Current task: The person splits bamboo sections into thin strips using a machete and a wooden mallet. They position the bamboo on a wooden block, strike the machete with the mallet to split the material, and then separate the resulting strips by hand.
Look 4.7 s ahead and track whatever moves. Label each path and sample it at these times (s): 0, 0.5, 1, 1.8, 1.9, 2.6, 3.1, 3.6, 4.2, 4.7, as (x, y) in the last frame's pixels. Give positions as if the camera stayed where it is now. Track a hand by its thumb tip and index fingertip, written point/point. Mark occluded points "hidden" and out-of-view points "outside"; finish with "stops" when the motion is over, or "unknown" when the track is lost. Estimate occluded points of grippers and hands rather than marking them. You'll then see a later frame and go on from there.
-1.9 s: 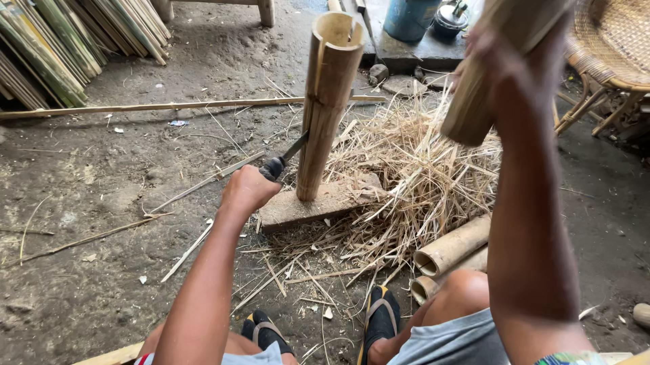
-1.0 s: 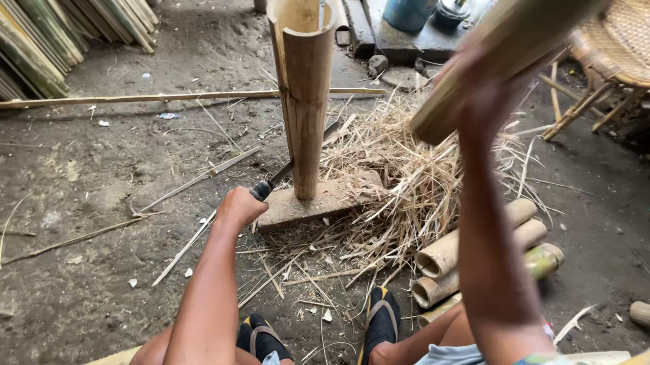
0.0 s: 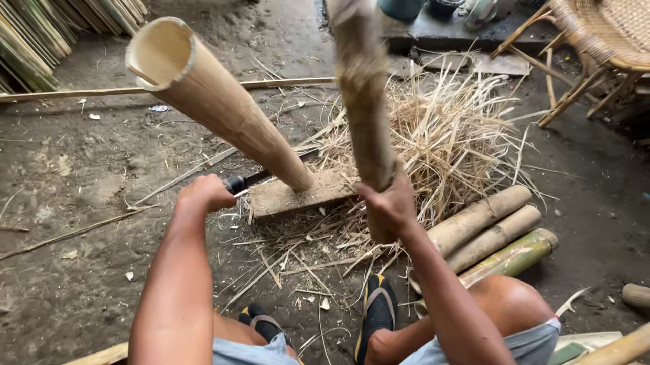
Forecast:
machete with blue handle: (261, 176) (257, 177) (267, 178) (285, 180) (292, 175) (371, 163) (319, 226) (350, 161) (319, 158) (322, 154)
wooden mallet club: (368, 122) (336, 159) (370, 180) (397, 205) stops
tan bamboo section: (229, 112) (209, 115) (200, 156) (281, 88) (320, 94) (365, 61) (278, 92) (280, 148) (292, 199) (296, 196)
bamboo half section: hidden hidden hidden (339, 135) (366, 132) (365, 262) stops
left hand: (228, 203)/(217, 195) (228, 204)/(218, 196) (243, 201)/(228, 181) (309, 167)/(264, 128) (315, 149)/(262, 99) (371, 88)/(342, 64) (305, 80)/(269, 62) (307, 162)/(274, 134) (323, 202)/(288, 181) (323, 197)/(287, 181)
right hand: (355, 189)/(383, 158) (334, 211)/(357, 182) (355, 211)/(380, 200) (303, 166)/(289, 172) (302, 159)/(293, 167) (356, 196)/(363, 191) (326, 253)/(330, 240) (342, 205)/(349, 191) (347, 269)/(353, 214) (349, 262)/(352, 215)

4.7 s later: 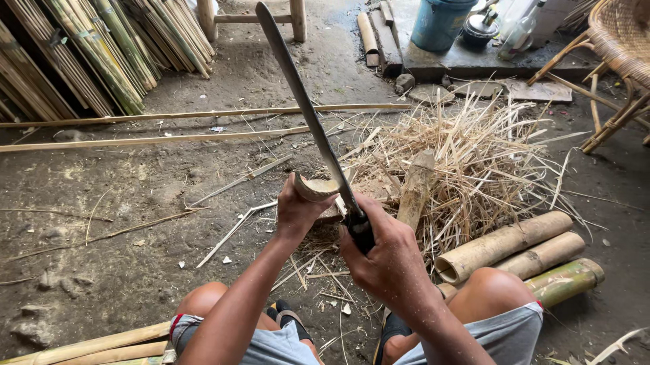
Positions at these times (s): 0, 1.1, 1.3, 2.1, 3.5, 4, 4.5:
machete with blue handle: (325, 147) (350, 86) (329, 117) (335, 136) (326, 186) (320, 239) (330, 240)
tan bamboo section: (315, 193) (322, 124) (307, 133) (342, 118) (345, 98) (338, 129) (349, 161)
left hand: (338, 195)/(309, 180) (246, 12)/(244, 28) (274, 43)/(266, 63) (289, 127)/(275, 96) (327, 158)/(271, 106) (336, 160)/(307, 128) (303, 163)/(305, 163)
right hand: (343, 230)/(347, 194) (359, 147)/(363, 134) (333, 137)/(341, 133) (338, 167)/(343, 159) (318, 194)/(323, 191) (321, 253)/(326, 253) (324, 257)/(328, 263)

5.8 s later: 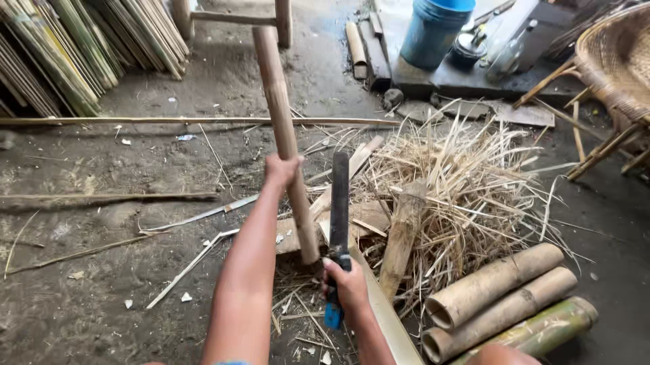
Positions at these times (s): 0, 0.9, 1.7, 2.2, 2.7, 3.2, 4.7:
machete with blue handle: (338, 238) (351, 201) (343, 206) (414, 154) (341, 131) (311, 123) (325, 254)
tan bamboo section: (285, 147) (308, 221) (315, 221) (327, 183) (313, 163) (327, 124) (295, 147)
left hand: (305, 155)/(297, 151) (318, 227)/(322, 212) (323, 224)/(330, 215) (321, 204)/(319, 200) (215, 11)/(215, 36) (235, 48)/(244, 44) (295, 92)/(297, 107)
right hand: (326, 254)/(331, 260) (357, 311)/(367, 282) (354, 308)/(366, 274) (429, 268)/(446, 222) (359, 190)/(364, 165) (332, 179)/(333, 162) (314, 271)/(320, 274)

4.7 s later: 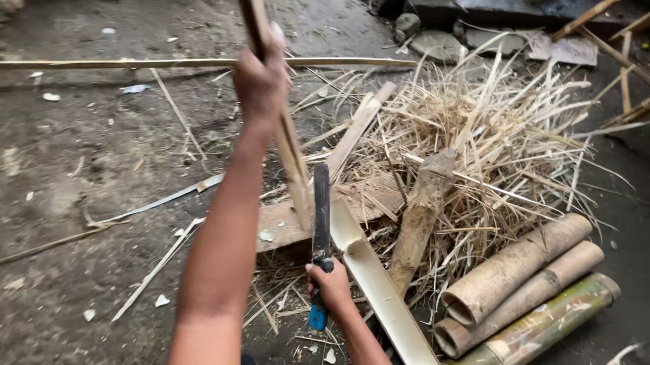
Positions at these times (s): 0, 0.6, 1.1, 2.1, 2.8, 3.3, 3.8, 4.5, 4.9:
machete with blue handle: (321, 243) (374, 181) (322, 178) (239, 223) (387, 222) (411, 216) (424, 244) outside outside
tan bamboo section: (279, 117) (347, 131) (246, 152) (87, 290) stops
bamboo half section: (378, 286) (378, 286) (378, 286) (378, 286) (352, 246) (330, 207) (362, 202) (364, 307) (368, 302)
narrow bamboo strip: (352, 137) (367, 115) (272, 110) hidden hidden hidden hidden hidden hidden
left hand: (275, 34)/(279, 57) (347, 165)/(324, 144) (265, 173)/(238, 159) (242, 236)/(246, 239) (339, 235)/(346, 235) (291, 145)/(293, 151) (374, 228)/(328, 151) (383, 273)/(336, 230) (386, 270)/(341, 233)
right hand: (309, 265)/(316, 266) (357, 189)/(357, 193) (306, 203)/(313, 203) (251, 265)/(267, 252) (374, 253)/(380, 257) (390, 267)/(404, 271) (405, 284)/(421, 272) outside outside

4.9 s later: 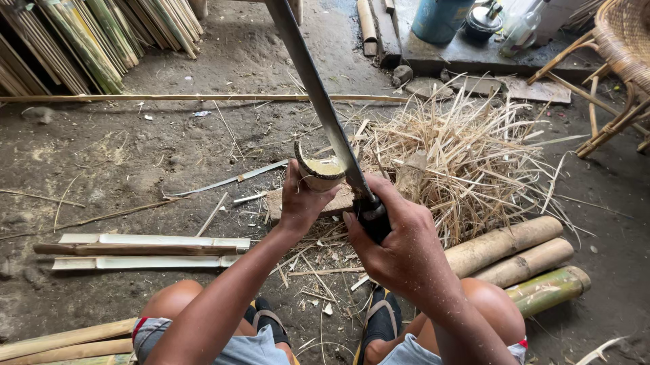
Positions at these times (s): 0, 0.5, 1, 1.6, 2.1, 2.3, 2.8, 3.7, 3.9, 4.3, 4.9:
machete with blue handle: (338, 137) (363, 134) (349, 118) (360, 102) (359, 118) (366, 116) (332, 179) (357, 125) (340, 202) (333, 125) (343, 137)
bamboo half section: (320, 174) (327, 172) (325, 161) (329, 139) (322, 128) (331, 131) (324, 136) (419, 84) (379, 110) (429, 100) (432, 113)
left hand: (342, 187)/(315, 162) (336, 189)/(310, 163) (335, 176)/(309, 157) (262, 16)/(253, 11) (300, 25)/(280, 54) (297, 23)/(281, 56) (287, 125)/(283, 120) (367, 164)/(315, 100) (384, 164)/(345, 100) (429, 142)/(390, 80) (440, 151)/(399, 82)
right hand: (347, 219)/(353, 185) (365, 218)/(379, 200) (370, 195)/(388, 186) (383, 153)/(385, 134) (359, 154)/(365, 133) (378, 147)/(385, 141) (333, 198)/(337, 193) (359, 176)/(359, 173) (337, 201)/(345, 191) (340, 187)/(351, 178) (341, 204)/(354, 194)

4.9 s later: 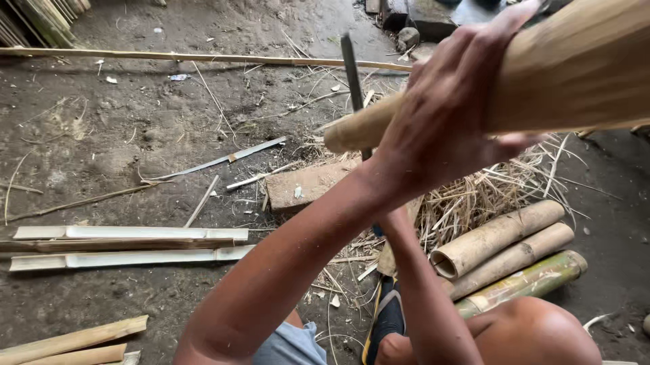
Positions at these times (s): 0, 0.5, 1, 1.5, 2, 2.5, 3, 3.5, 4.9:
machete with blue handle: (359, 106) (352, 100) (358, 86) (339, 212) (411, 107) (401, 177) (404, 192) (460, 178) outside
bamboo half section: (493, 89) (502, 86) (484, 75) (410, 86) (330, 119) (334, 192) (337, 193) (357, 184) (435, 27)
left hand: (515, 146)/(490, 53) (525, 144)/(499, 46) (500, 140)/(473, 37) (397, 141)/(378, 98) (337, 161)/(331, 136) (342, 201)/(341, 189) (344, 203)/(342, 193) (353, 188)/(352, 174) unknown
right hand: (354, 186)/(368, 172) (352, 183)/(363, 172) (341, 186)/(348, 181) (329, 234)/(331, 233) (384, 171)/(396, 155) (400, 315)/(417, 270) (402, 317)/(419, 261) (464, 331)/(482, 293) (461, 108)/(462, 78)

